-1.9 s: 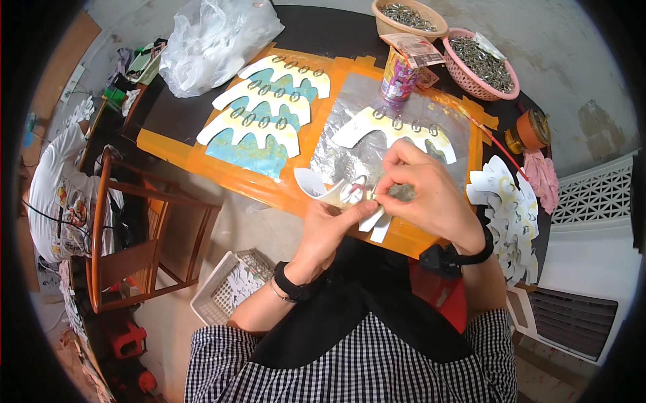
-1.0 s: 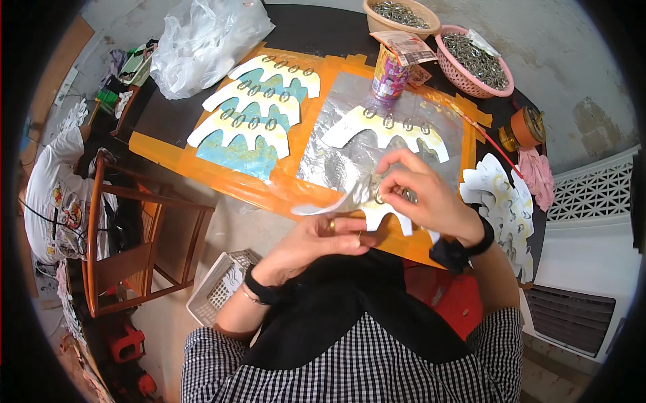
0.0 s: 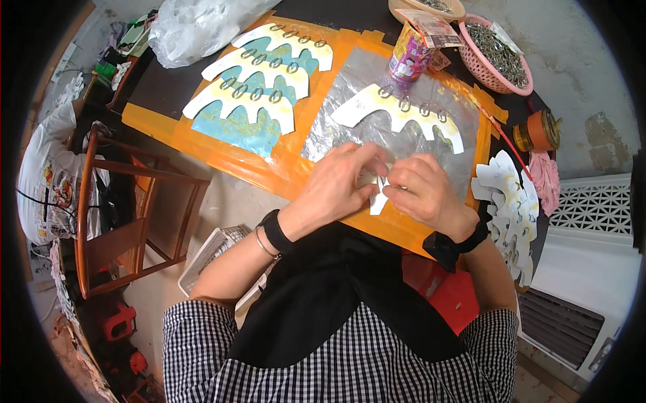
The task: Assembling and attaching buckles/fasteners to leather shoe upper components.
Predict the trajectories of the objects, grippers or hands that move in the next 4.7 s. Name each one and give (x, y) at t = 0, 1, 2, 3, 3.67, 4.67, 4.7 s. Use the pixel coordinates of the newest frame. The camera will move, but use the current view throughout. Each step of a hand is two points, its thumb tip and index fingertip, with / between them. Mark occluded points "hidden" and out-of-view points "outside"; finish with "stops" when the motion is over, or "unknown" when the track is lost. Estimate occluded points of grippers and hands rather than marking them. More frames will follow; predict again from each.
left hand: (374, 190)/(383, 162) (368, 178)/(377, 177) (367, 186)/(385, 168) (362, 192)/(371, 180) (341, 204)/(361, 185) (363, 193)/(391, 174) (363, 192)/(392, 173)

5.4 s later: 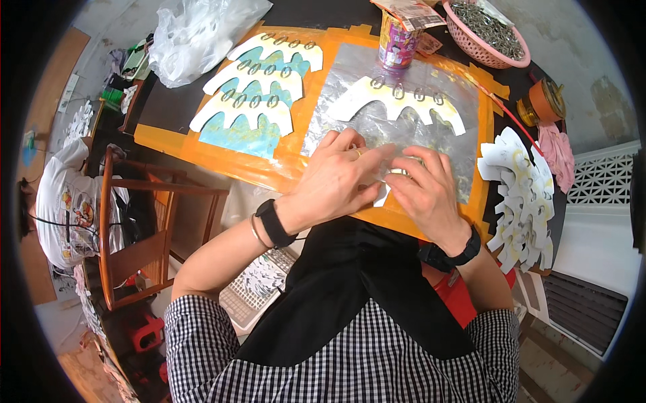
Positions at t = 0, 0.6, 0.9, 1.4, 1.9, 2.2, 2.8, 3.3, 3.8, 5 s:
white scalloped leather shoe piece with metal loops: (382, 187) (385, 188) (387, 185) (393, 184) (389, 183) (392, 182) (392, 182) (392, 185) (391, 185) (395, 182)
left hand: (375, 189)/(392, 153) (377, 188)/(381, 176) (378, 189)/(382, 178) (380, 190)/(382, 181) (374, 196)/(382, 181) (376, 199)/(388, 182) (374, 199)/(383, 183) (373, 199)/(383, 184) (370, 199)/(387, 182) (370, 202)/(390, 182)
right hand: (397, 188)/(393, 178) (396, 181)/(397, 176) (413, 175)/(403, 172) (399, 173)/(395, 169) (403, 186)/(399, 178) (410, 184)/(402, 175) (408, 176)/(395, 169) (406, 179)/(399, 173) (410, 180)/(402, 173) (412, 172)/(402, 158)

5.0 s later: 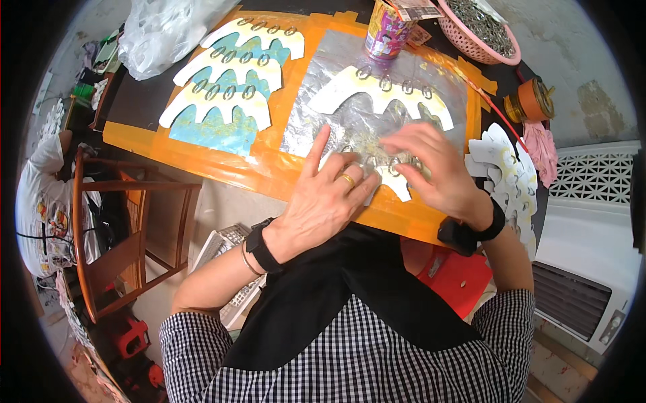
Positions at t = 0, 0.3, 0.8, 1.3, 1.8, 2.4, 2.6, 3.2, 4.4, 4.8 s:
white scalloped leather shoe piece with metal loops: (382, 177) (378, 176) (377, 175) (378, 173) (377, 177) (375, 176) (375, 175) (370, 176) (360, 178) (359, 182)
left hand: (355, 198)/(376, 178) (355, 199)/(376, 176) (355, 202)/(378, 174) (358, 205)/(376, 178) (357, 202)/(373, 180) (350, 200)/(380, 174) (351, 200)/(381, 173) (352, 195)/(377, 176) (341, 178)/(347, 167) (345, 164)/(343, 159)
right hand: (400, 168)/(390, 154) (388, 168)/(381, 145) (388, 167)/(385, 144) (390, 166)/(392, 144) (388, 169)/(393, 153) (389, 167)/(390, 139) (386, 167)/(391, 135) (413, 163)/(403, 145) (386, 202)/(374, 178) (382, 207)/(373, 187)

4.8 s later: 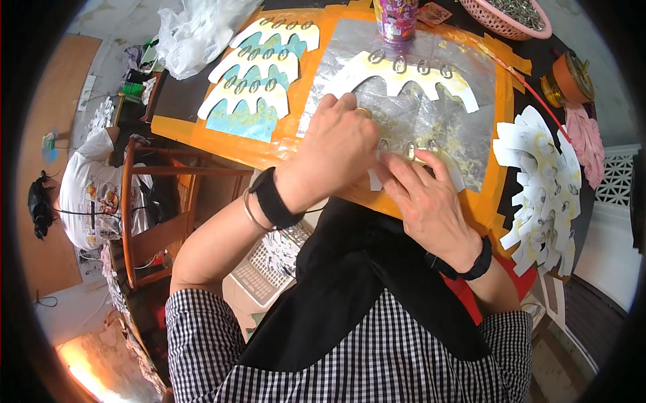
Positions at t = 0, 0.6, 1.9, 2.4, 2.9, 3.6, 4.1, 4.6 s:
left hand: (363, 149)/(360, 144) (356, 155)/(352, 146) (364, 165)/(382, 151) (365, 160)/(359, 123) (367, 155)/(352, 129) (365, 160)/(363, 145) (361, 172)/(378, 152) (370, 187)/(386, 162)
right hand: (399, 194)/(390, 173) (394, 195)/(385, 168) (396, 191)/(389, 176) (391, 197)/(388, 183) (389, 198)/(386, 184) (394, 201)/(388, 188) (398, 200)/(392, 184) (410, 181)/(398, 160)

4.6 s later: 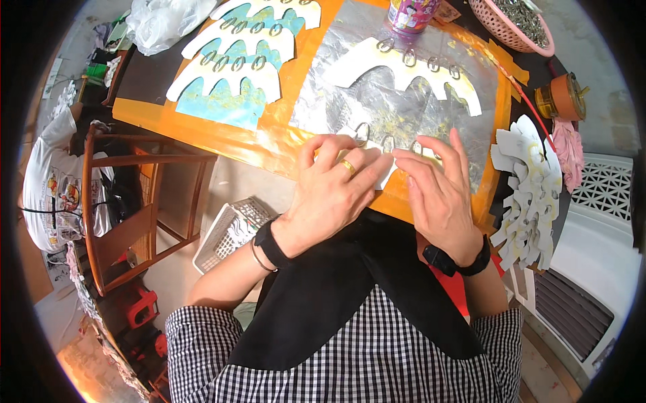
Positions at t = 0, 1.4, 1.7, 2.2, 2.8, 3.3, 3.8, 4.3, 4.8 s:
white scalloped leather shoe piece with metal loops: (385, 164) (384, 166) (384, 166) (383, 164) (387, 158) (388, 161) (378, 147) (367, 169) (354, 169)
left hand: (366, 184)/(389, 159) (375, 209)/(374, 178) (381, 214)/(373, 174) (378, 231)/(378, 157) (362, 158)/(358, 126) (364, 165)/(367, 122) (268, 96)/(294, 81) (367, 193)/(375, 182) (375, 188)/(368, 161)
right hand: (412, 180)/(403, 158) (399, 185)/(400, 173) (398, 186)/(401, 171) (395, 200)/(399, 167) (426, 159)/(429, 132) (419, 163)/(421, 145) (408, 163)/(407, 142) (395, 197)/(400, 163) (397, 203)/(398, 178)

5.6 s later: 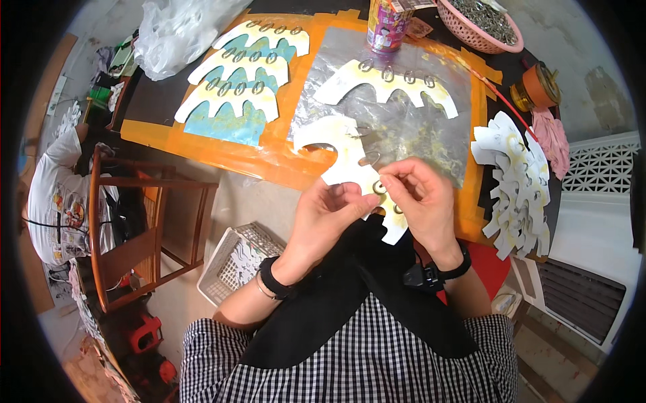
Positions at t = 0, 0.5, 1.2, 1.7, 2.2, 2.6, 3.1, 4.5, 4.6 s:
white scalloped leather shoe piece with metal loops: (353, 175) (348, 169) (341, 162) (338, 154) (351, 148) (361, 153) (370, 168) stops
left hand: (370, 201)/(363, 172) (369, 186)/(362, 156) (363, 182)/(358, 148) (358, 169)/(328, 137) (375, 174)/(342, 138) (394, 187)/(358, 150) (387, 182)/(392, 141) (388, 179)/(387, 173) (388, 179)/(387, 175)
right hand: (383, 181)/(383, 175) (383, 174)/(375, 166) (377, 166)/(377, 157) (382, 169)/(377, 152) (386, 167)/(387, 155) (388, 167)/(394, 164) (399, 170)/(403, 164) (414, 184)/(406, 164) (412, 178)/(401, 154)

